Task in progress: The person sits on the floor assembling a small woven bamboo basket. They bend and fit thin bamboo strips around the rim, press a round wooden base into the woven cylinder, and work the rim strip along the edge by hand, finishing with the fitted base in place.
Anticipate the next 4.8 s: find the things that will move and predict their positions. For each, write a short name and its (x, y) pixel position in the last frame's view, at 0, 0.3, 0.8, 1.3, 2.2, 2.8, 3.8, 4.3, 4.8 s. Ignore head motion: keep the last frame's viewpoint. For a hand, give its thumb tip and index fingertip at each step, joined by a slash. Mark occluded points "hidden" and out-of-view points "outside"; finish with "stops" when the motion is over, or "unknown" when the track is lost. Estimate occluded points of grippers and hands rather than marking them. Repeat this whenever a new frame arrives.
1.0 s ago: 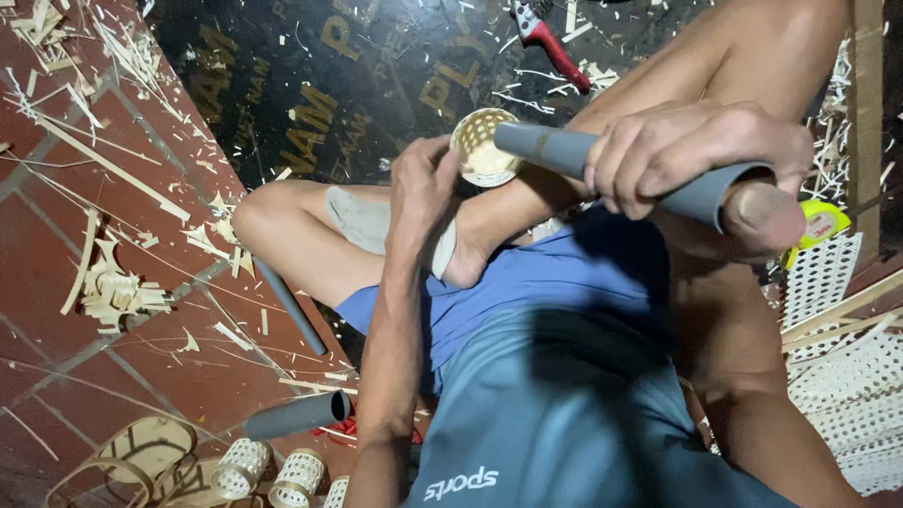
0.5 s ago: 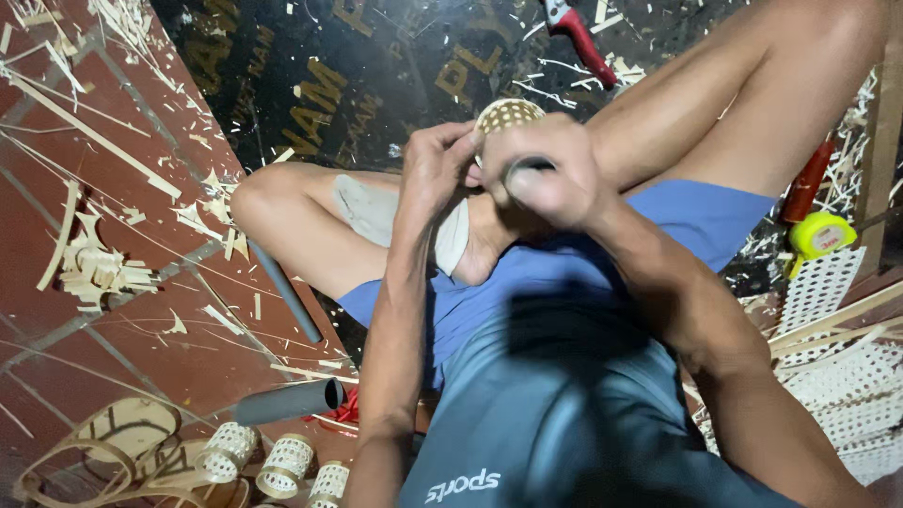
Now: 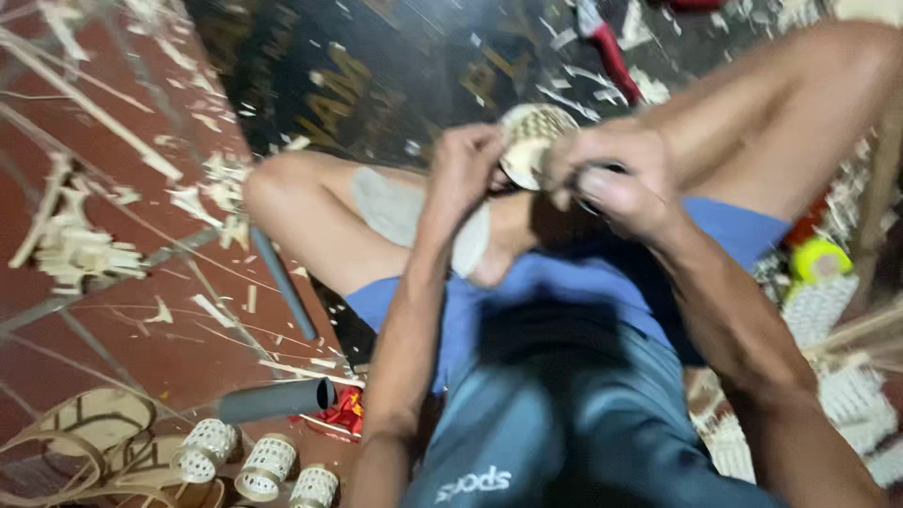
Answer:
small woven bamboo basket: (535, 143) (536, 150) (526, 142) (534, 150) (526, 157) (534, 149) (449, 131) (410, 141) (420, 143)
long gray plastic pipe: (593, 179) (585, 202) (648, 212) (560, 185) (658, 254) (555, 195) (658, 33) (580, 34) outside
left hand: (509, 133)/(516, 133) (506, 132)/(508, 135) (511, 109)/(510, 104) (513, 128)/(513, 108) (513, 129)/(508, 94) (509, 144)/(511, 130) (400, 138)/(420, 119) (412, 135)/(427, 115) (414, 140)/(423, 123)
right hand: (606, 188)/(578, 196) (555, 193)/(539, 189) (815, 283)/(693, 221) (608, 194)/(569, 190) (781, 314)/(657, 269) (577, 220)/(553, 209) (573, 79)/(592, 47) (484, 144)/(495, 119) (491, 93)/(481, 86)

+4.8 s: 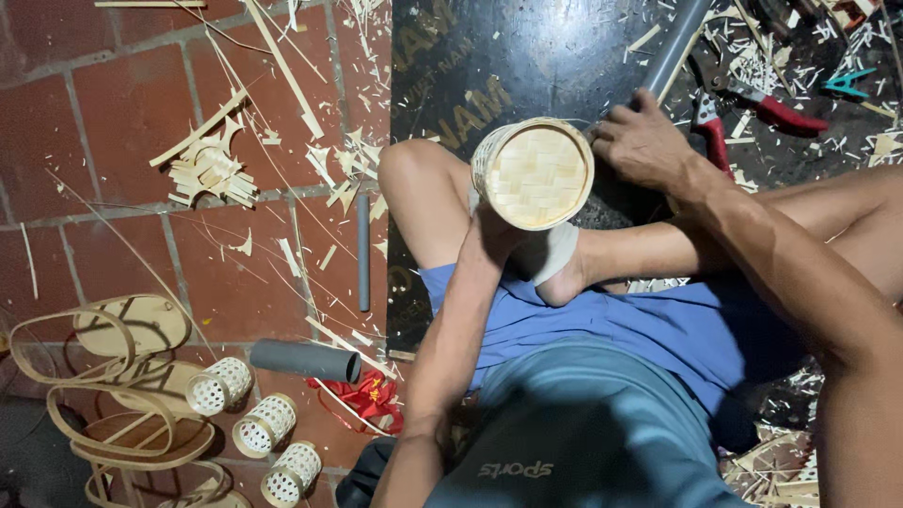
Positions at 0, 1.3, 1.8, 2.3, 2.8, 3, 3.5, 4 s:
small woven bamboo basket: (533, 174) (602, 155) (614, 174) (612, 176) (609, 176) (606, 179) (604, 189) (588, 147)
long gray plastic pipe: (672, 56) (688, 92) stops
left hand: (527, 170)/(538, 160) (568, 150)/(568, 140) (594, 146)/(595, 141) (591, 143)/(592, 142) (594, 148)/(589, 150) (595, 147)/(594, 146) (591, 155)/(591, 150) (565, 130)/(562, 115)
right hand: (607, 151)/(600, 144) (636, 164)/(633, 163) (628, 149)/(641, 134) (628, 146)/(629, 132) (623, 147)/(631, 145) (618, 152)/(621, 141) (607, 159)/(608, 150) (612, 129)/(621, 136)

